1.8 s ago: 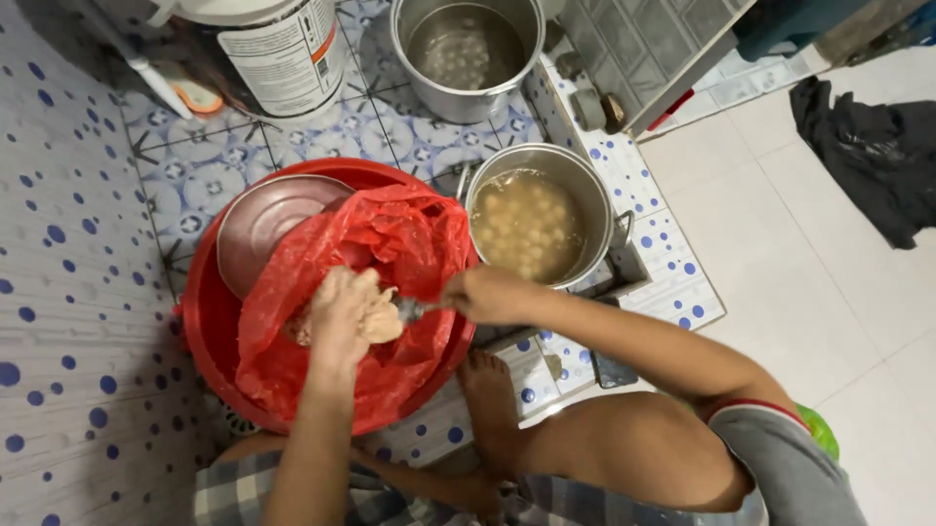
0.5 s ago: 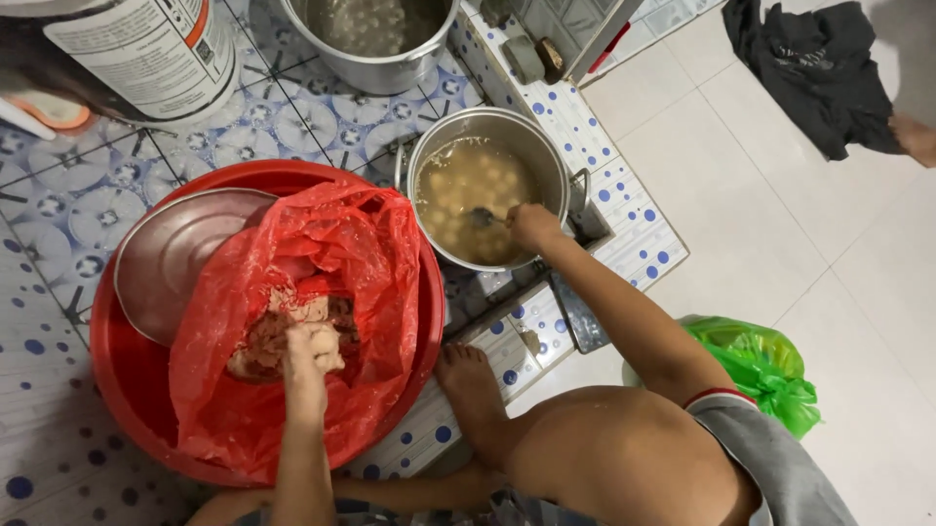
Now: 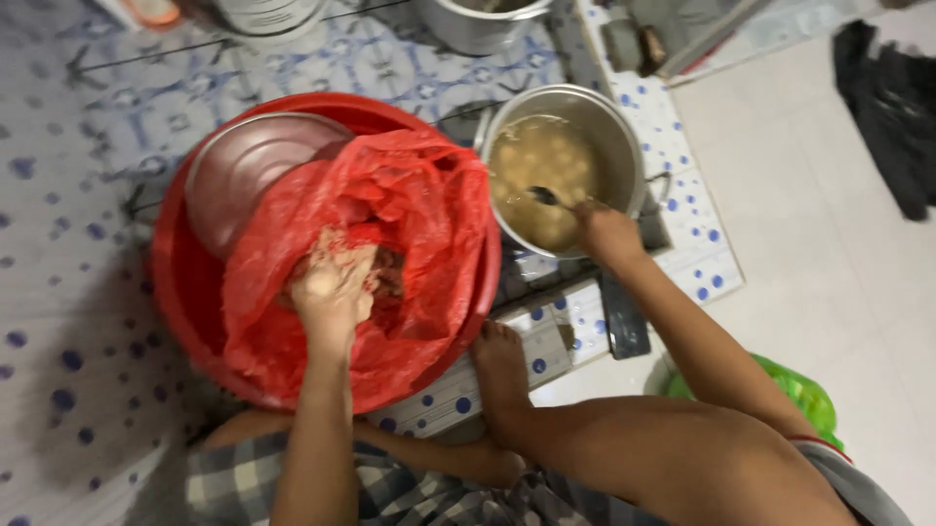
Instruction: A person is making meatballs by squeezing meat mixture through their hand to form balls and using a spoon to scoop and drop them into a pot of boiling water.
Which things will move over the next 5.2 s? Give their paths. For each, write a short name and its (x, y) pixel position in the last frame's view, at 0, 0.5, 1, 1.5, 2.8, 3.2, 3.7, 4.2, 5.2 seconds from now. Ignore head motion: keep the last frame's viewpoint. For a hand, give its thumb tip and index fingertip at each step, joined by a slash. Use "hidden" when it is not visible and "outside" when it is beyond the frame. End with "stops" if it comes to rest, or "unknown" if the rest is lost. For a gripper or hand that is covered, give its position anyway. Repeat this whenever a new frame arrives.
metal spoon: (559, 202) (554, 209) (550, 213) (550, 207) (429, 251) (396, 272) (412, 287) (518, 194) (437, 307)
handful of meat paste: (331, 283) (338, 269) (349, 281) (341, 282) (363, 283) (376, 305) (373, 289) (371, 279) (381, 297)
small meatball: hidden hidden hidden hidden hidden (367, 289) (383, 285) (501, 185) hidden
left hand: (357, 259)/(338, 283) (362, 256)/(350, 253) (363, 254)/(367, 272) (368, 265)/(362, 266) (401, 279)/(388, 271) (401, 277)/(394, 294) (398, 282)/(388, 274) (386, 277)/(383, 284) (379, 263)/(363, 268)
right hand: (581, 224)/(577, 215) (584, 225)/(578, 218) (578, 230)/(573, 224) (579, 225)/(573, 222) (484, 270)/(471, 265) (447, 292)/(432, 283) (457, 303)/(444, 299) (548, 217)/(547, 235) (473, 315)/(467, 312)

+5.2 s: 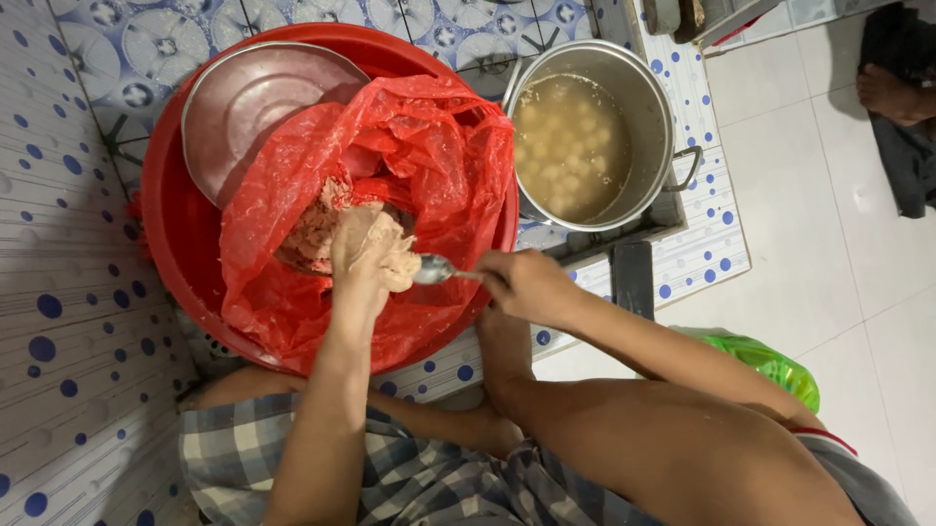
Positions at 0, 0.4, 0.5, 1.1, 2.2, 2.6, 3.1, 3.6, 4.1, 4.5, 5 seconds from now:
metal spoon: (448, 272) (462, 268) (451, 264) (467, 276) (467, 276) (468, 275) (467, 275) (466, 273) (470, 257) (447, 225) (395, 242)
handful of meat paste: (390, 257) (400, 231) (393, 231) (357, 229) (362, 234) (356, 239) (361, 238) (360, 231) (361, 235) (369, 241) (380, 264)
left hand: (390, 220)/(373, 224) (453, 247)/(442, 240) (436, 233)/(425, 233) (413, 231)/(372, 230) (406, 229)/(390, 229) (400, 236)/(382, 227) (411, 235)/(376, 224) (403, 225)/(392, 224) (411, 235)/(390, 244) (415, 243)/(393, 225) (411, 237)/(395, 265)
right hand: (486, 282)/(479, 279) (484, 269)/(473, 274) (486, 273)/(477, 271) (506, 292)/(495, 293) (508, 289)/(497, 296) (508, 289)/(496, 294) (510, 289)/(500, 293) (507, 288)/(497, 293) (509, 275)/(501, 277) (494, 250)/(479, 242) (443, 260)/(433, 252)

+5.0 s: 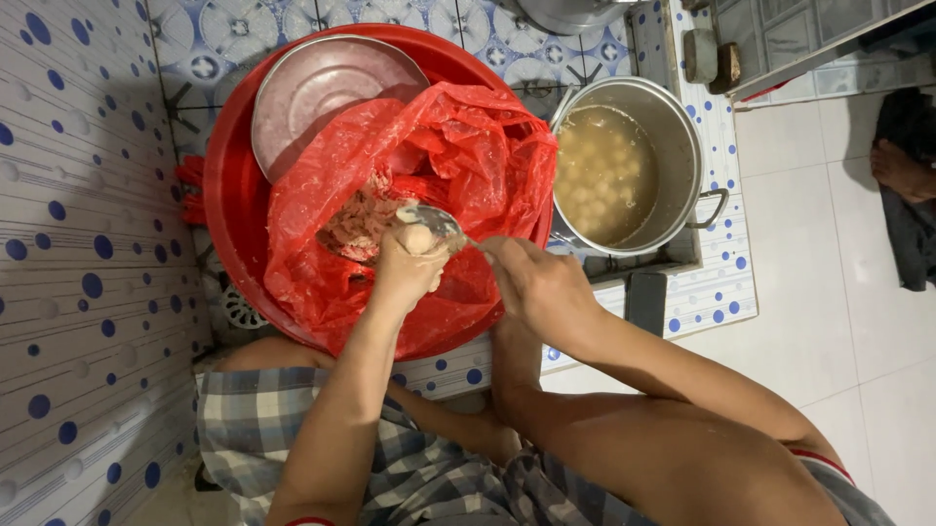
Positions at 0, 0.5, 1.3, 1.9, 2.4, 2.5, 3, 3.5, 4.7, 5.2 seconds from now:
metal spoon: (450, 231) (458, 255) (648, 214) (494, 245) (466, 265) (463, 269) (452, 266) (448, 240) (479, 265) (495, 246)
handful of meat paste: (423, 253) (416, 242) (408, 229) (426, 254) (420, 257) (416, 262) (407, 255) (407, 242) (419, 248) (430, 256)
small meatball: (417, 238) (437, 246) hidden hidden hidden hidden hidden hidden hidden hidden
left hand: (455, 232)/(437, 256) (437, 241)/(432, 241) (432, 233)/(421, 240) (425, 206)/(412, 227) (421, 206)/(412, 215) (413, 209)/(397, 217) (404, 211)/(390, 207) (371, 210)/(398, 209) (405, 203)/(427, 210) (442, 223)/(437, 228)
right hand: (494, 254)/(485, 246) (497, 270)/(489, 271) (664, 237)/(662, 236) (531, 272)/(519, 262) (496, 288)/(487, 280) (492, 292)/(481, 280) (489, 291)/(472, 277) (518, 277)/(493, 256) (523, 287)/(510, 285) (533, 273)/(522, 271)

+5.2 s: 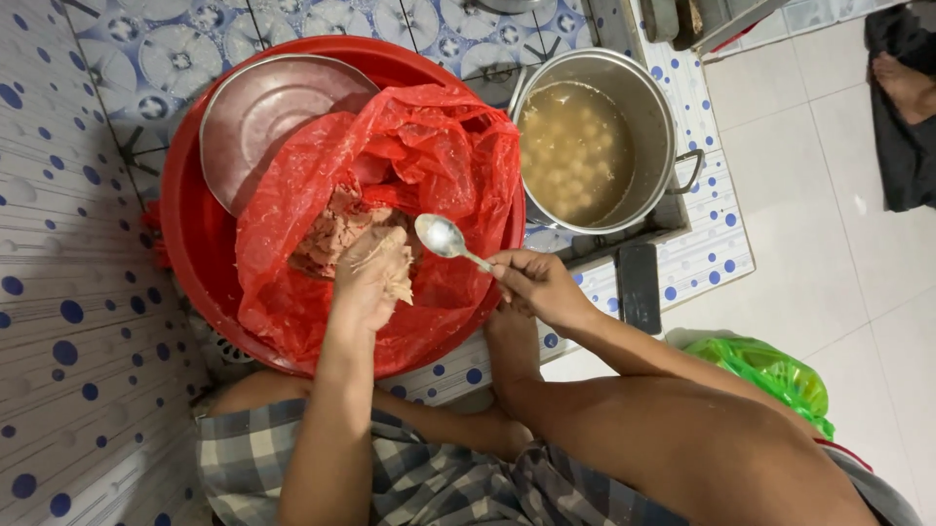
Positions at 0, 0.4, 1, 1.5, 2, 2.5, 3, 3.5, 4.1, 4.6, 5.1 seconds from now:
metal spoon: (456, 247) (461, 248) (461, 256) (463, 256) (465, 258) (465, 259) (462, 247) (405, 230) (421, 258) (571, 176) (580, 139)
handful of meat paste: (392, 267) (368, 246) (362, 253) (371, 244) (368, 243) (366, 253) (372, 246) (381, 267) (375, 253) (372, 244) (367, 244)
small meatball: hidden hidden hidden hidden hidden hidden hidden (373, 253) (395, 254) (556, 165) hidden
left hand: (398, 233)/(394, 237) (426, 244)/(391, 252) (404, 242)/(389, 263) (406, 244)/(395, 232) (392, 243)/(386, 245) (409, 245)/(391, 250) (406, 240)/(398, 237) (419, 252)/(401, 264) (396, 250)/(399, 259) (397, 241)/(389, 246) (396, 234)/(375, 254)
right hand: (498, 269)/(487, 268) (501, 270)/(490, 269) (499, 277)/(487, 273) (503, 276)/(489, 274) (505, 278)/(491, 276) (503, 278)/(490, 276) (501, 270)/(489, 267) (464, 256)/(443, 241) (466, 278)/(451, 275) (595, 203)/(588, 199) (602, 176)/(592, 162)

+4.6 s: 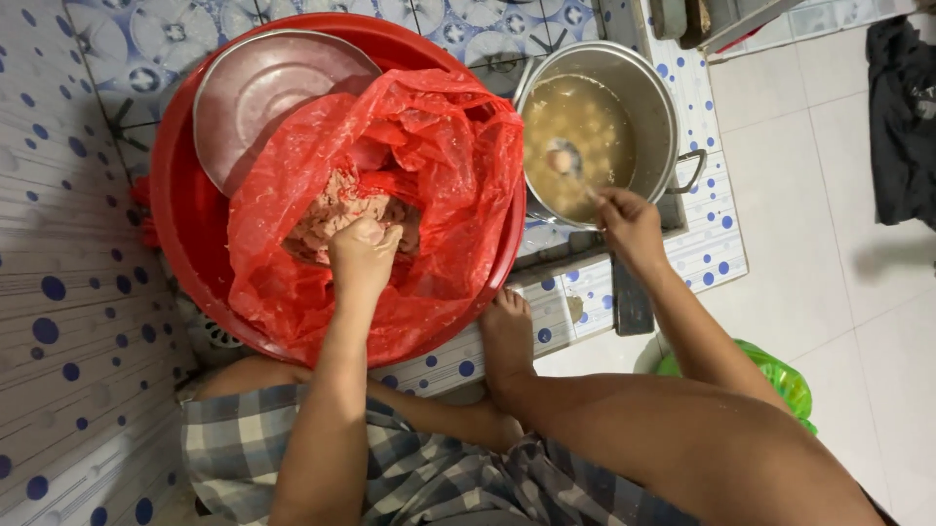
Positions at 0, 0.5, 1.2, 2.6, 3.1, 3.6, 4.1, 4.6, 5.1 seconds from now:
metal spoon: (576, 172) (587, 135) (431, 265) (423, 253) (428, 251) (460, 185) (594, 145) (603, 162) (617, 179)
handful of meat paste: (371, 234) (367, 233) (381, 253) (391, 245) (404, 260) (360, 228) (366, 203) hidden hidden
left hand: (397, 232)/(388, 236) (397, 225)/(375, 244) (378, 204)/(361, 214) (335, 206)/(390, 185) (373, 203)/(431, 229) (339, 165)/(338, 223) (389, 220)/(379, 212) (381, 234)/(383, 231) (368, 192)/(365, 194)
right hand: (600, 201)/(592, 197) (607, 174)/(598, 159) (472, 286)/(457, 277) (467, 287)/(444, 267) (490, 269)/(461, 251) (543, 207)/(501, 190) (623, 189)/(612, 172) (629, 202)/(618, 187) (645, 219)/(633, 203)

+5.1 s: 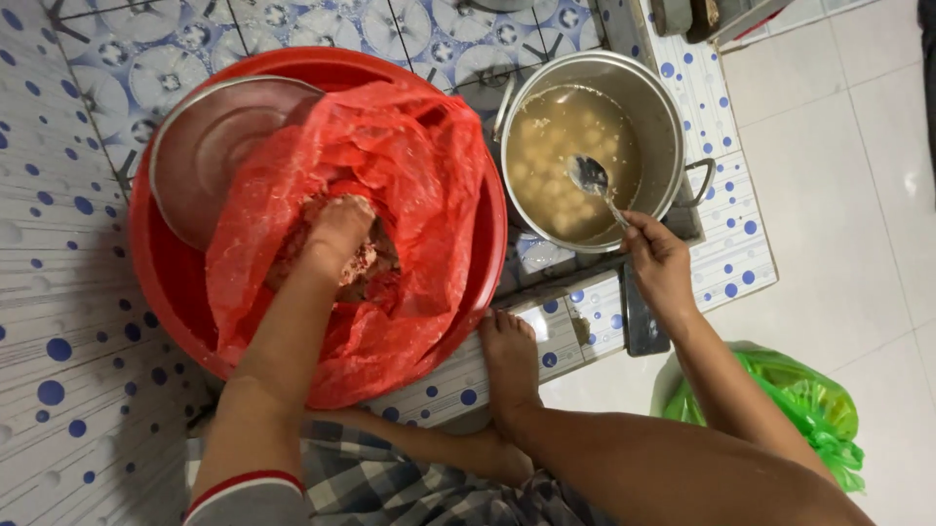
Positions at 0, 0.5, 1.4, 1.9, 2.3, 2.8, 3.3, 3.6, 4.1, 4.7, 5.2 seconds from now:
metal spoon: (600, 191) (723, 249) (745, 263) (823, 215) (804, 213) (734, 207) (674, 228) (663, 227) (661, 226) (654, 230) (653, 230)
left hand: (363, 214)/(362, 216) (359, 214)/(356, 218) (348, 253)/(341, 256) (362, 257)/(351, 251) (361, 245)/(339, 226) (391, 240)/(368, 241) (379, 237)/(362, 229) (395, 236)/(357, 258) (384, 251)/(366, 238) (379, 241)/(364, 223) (363, 231)/(365, 238)
right hand: (632, 231)/(618, 215) (698, 282)/(678, 281) (726, 297)/(708, 301) (786, 259)/(755, 263) (772, 266)/(737, 270) (717, 263)/(688, 273) (666, 280)/(644, 294) (663, 278)/(642, 294) stops

